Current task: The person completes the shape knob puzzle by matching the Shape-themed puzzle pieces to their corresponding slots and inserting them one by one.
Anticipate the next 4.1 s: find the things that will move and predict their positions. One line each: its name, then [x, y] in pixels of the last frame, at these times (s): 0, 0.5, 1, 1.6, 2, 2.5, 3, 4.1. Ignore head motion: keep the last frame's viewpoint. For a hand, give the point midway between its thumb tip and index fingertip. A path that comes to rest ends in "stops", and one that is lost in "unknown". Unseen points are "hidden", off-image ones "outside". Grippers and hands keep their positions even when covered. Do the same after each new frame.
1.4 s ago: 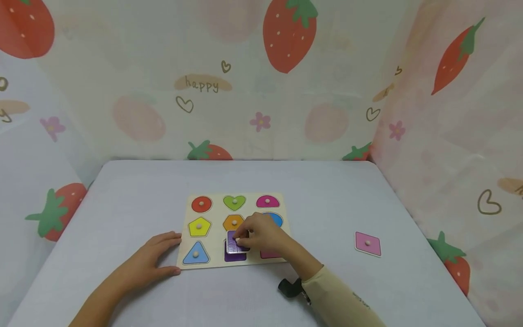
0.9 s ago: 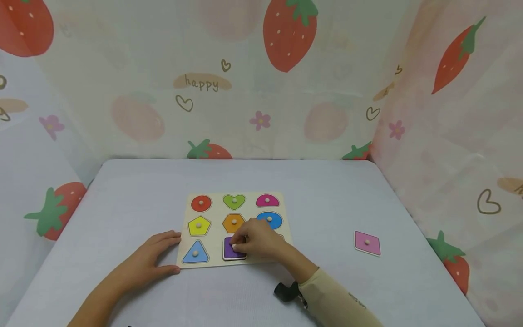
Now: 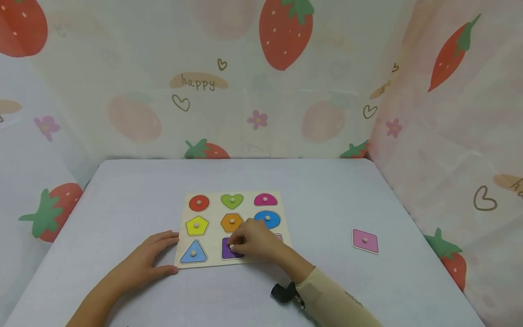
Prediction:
right hand: [229, 242] [231, 240] [255, 226] [294, 215] [320, 215] [342, 219] [352, 223] [352, 235]

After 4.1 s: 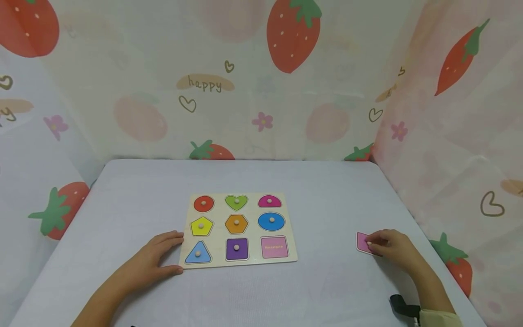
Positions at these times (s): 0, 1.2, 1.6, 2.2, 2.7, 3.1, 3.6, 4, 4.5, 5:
pink rectangle puzzle piece: [369, 243] [345, 229] [329, 228] [307, 228] [289, 236] [281, 242] [276, 246] stops
right hand: [356, 238] [335, 224] [320, 222] [298, 224] [281, 231] [274, 236] [270, 240] stops

